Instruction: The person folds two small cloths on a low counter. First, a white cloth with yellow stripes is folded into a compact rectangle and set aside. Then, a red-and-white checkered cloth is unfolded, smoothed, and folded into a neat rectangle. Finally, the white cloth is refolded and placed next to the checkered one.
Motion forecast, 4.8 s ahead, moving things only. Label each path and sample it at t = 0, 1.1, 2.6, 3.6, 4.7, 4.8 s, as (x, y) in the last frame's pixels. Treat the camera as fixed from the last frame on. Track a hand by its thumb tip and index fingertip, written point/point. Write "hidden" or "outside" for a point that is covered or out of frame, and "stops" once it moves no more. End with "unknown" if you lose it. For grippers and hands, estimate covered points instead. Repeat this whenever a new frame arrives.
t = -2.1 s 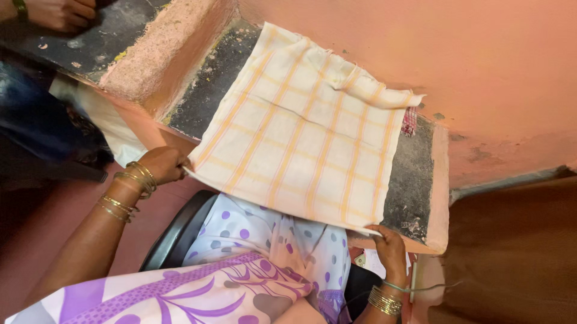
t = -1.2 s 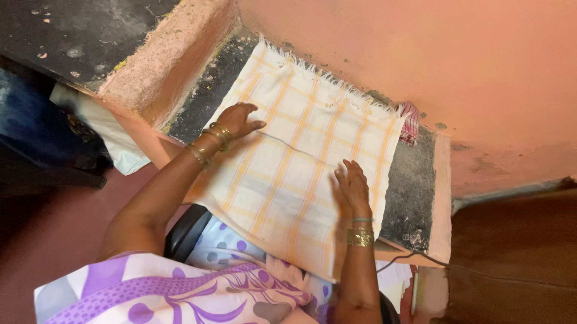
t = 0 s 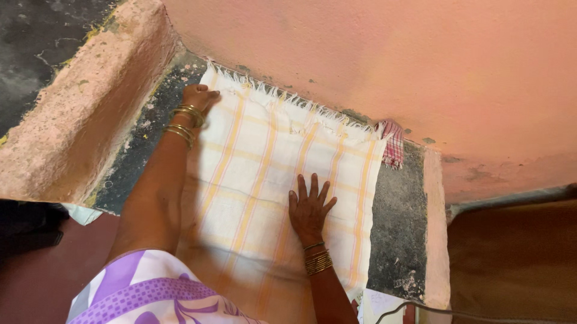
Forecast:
white cloth with yellow stripes: (275, 198) (278, 181) (268, 184) (263, 204) (253, 197) (254, 197)
small red-and-white checkered cloth: (392, 144) (392, 144) (392, 144) (392, 144) (401, 155) (414, 162)
left hand: (218, 91)/(211, 86) (219, 70)/(217, 64) (218, 122)/(216, 104) (207, 174)/(196, 152) (286, 212)/(285, 186) (286, 211)/(285, 185)
right hand: (291, 192)/(301, 174) (388, 123)/(392, 122) (338, 161)/(350, 148) (338, 205)/(352, 192) (401, 164)/(404, 156) (412, 173)/(418, 164)

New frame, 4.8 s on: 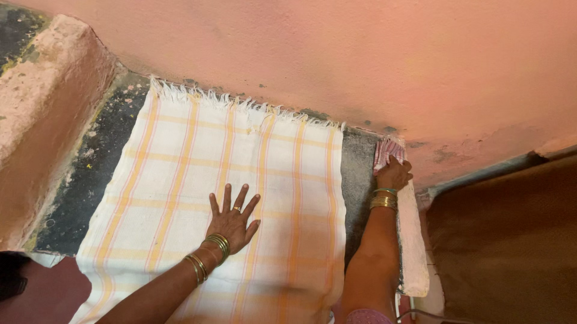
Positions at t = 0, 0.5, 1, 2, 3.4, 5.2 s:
white cloth with yellow stripes: (225, 212) (231, 197) (236, 183) (238, 197) (236, 208) (234, 176)
left hand: (259, 221)/(256, 195) (255, 203)/(257, 184) (208, 118)/(205, 100) (191, 144)/(190, 126) (207, 212)/(201, 190) (225, 188)/(222, 166)
right hand: (386, 165)/(391, 155) (246, 158)/(255, 140) (314, 134)/(324, 121) (308, 163)/(320, 150) (268, 224)/(278, 205) (248, 198)/(256, 178)

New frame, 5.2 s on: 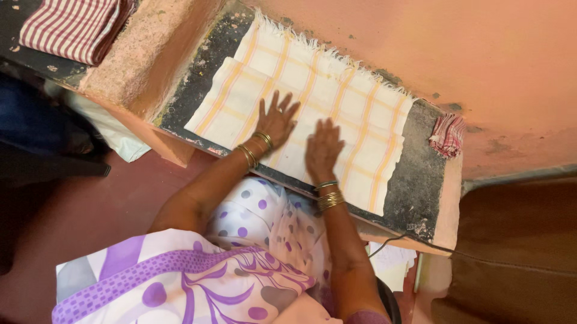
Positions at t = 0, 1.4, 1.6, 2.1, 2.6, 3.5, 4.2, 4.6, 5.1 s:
white cloth with yellow stripes: (302, 115) (304, 119) (308, 115) (308, 115) (311, 117) (307, 140) (293, 169) (302, 130) (292, 129)
left hand: (295, 123)/(296, 103) (237, 131)/(238, 111) (214, 132)/(214, 111) (201, 137)/(211, 124) (203, 124)/(209, 120) (185, 123)/(190, 116) (146, 121)/(151, 119) (205, 36)/(204, 40) (295, 107)/(296, 88)
right hand: (312, 136)/(323, 120) (349, 171)/(362, 159) (376, 189)/(388, 177) (369, 211)/(376, 197) (382, 210)/(383, 198) (446, 226)/(445, 220) (459, 243)/(452, 243) (443, 139)/(437, 147) (311, 110)/(321, 95)

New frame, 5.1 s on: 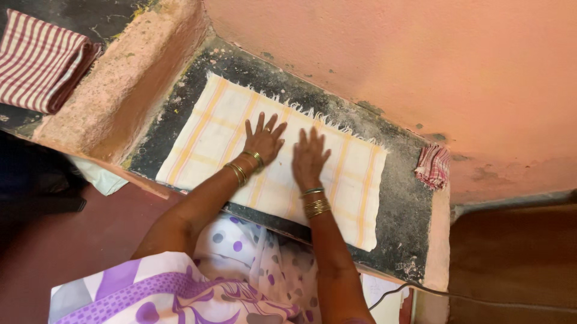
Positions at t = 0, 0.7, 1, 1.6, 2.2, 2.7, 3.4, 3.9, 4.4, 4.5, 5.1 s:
white cloth with yellow stripes: (278, 162) (284, 160) (280, 159) (281, 169) (283, 161) (282, 183) (288, 181) (294, 177) (291, 178) (287, 178) (286, 180)
left hand: (280, 141)/(281, 123) (209, 134)/(207, 115) (243, 158)/(243, 137) (192, 173)/(193, 153) (172, 187)/(184, 174) (166, 177)/(170, 172) (209, 129)/(199, 119) (213, 125)/(209, 106) (285, 171)/(290, 149) (289, 181)/(294, 159) (220, 158)/(222, 139)
right hand: (296, 144)/(305, 130) (373, 183)/(386, 176) (331, 175)/(348, 164) (366, 234)/(381, 224) (369, 253)/(369, 235) (389, 262)/(387, 257) (390, 196)/(383, 209) (394, 210)/(399, 211) (319, 182)/(330, 167) (288, 183)/(300, 166) (372, 208)/(384, 196)

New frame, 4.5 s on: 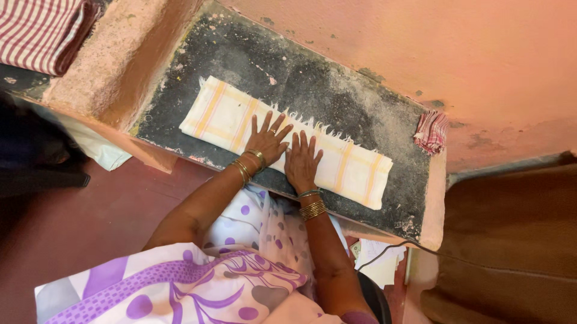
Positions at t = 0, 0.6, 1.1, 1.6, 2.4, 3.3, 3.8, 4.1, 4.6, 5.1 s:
white cloth with yellow stripes: (287, 144) (286, 146) (287, 144) (297, 151) (283, 149) (294, 152) (296, 149) (300, 154) (305, 156) (279, 117)
left hand: (289, 146)/(293, 125) (220, 123)/(221, 105) (195, 141)/(205, 123) (201, 99)/(201, 95) (277, 144)/(280, 124) (210, 127)/(208, 112) (213, 124)/(213, 110) (281, 159)/(276, 134) (305, 196)/(304, 164) (302, 200)/(300, 173)
right hand: (288, 149)/(299, 132) (369, 171)/(381, 160) (358, 211)/(364, 192) (400, 194)/(402, 192) (283, 153)/(293, 137) (383, 176)/(389, 180) (379, 187)/(386, 195) (389, 200)/(394, 194) (396, 190)/(386, 181) (275, 103)/(275, 89)

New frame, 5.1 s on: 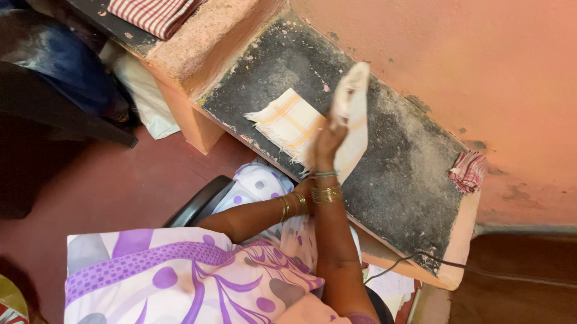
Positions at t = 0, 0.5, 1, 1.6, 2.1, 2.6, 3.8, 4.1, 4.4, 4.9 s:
white cloth with yellow stripes: (329, 126) (308, 139) (307, 134) (308, 138) (330, 158) (335, 163) (321, 148) (319, 147) (317, 153) (348, 167)
left hand: (329, 209)/(333, 182) (321, 207)/(323, 190) (324, 205)/(325, 195) (323, 211)/(319, 192) (338, 211)/(340, 205) (348, 137)/(349, 128) (298, 143)/(303, 124) (306, 139)/(298, 125) (299, 144)/(296, 124) (307, 160)/(311, 149)
right hand: (331, 112)/(333, 100) (262, 132)/(277, 107) (299, 135)/(311, 120) (358, 151)/(371, 144) (370, 184)/(369, 187) (375, 187)/(378, 181) (302, 144)/(312, 130) (326, 136)/(326, 129) (306, 142)/(317, 126) (315, 181)/(334, 158)

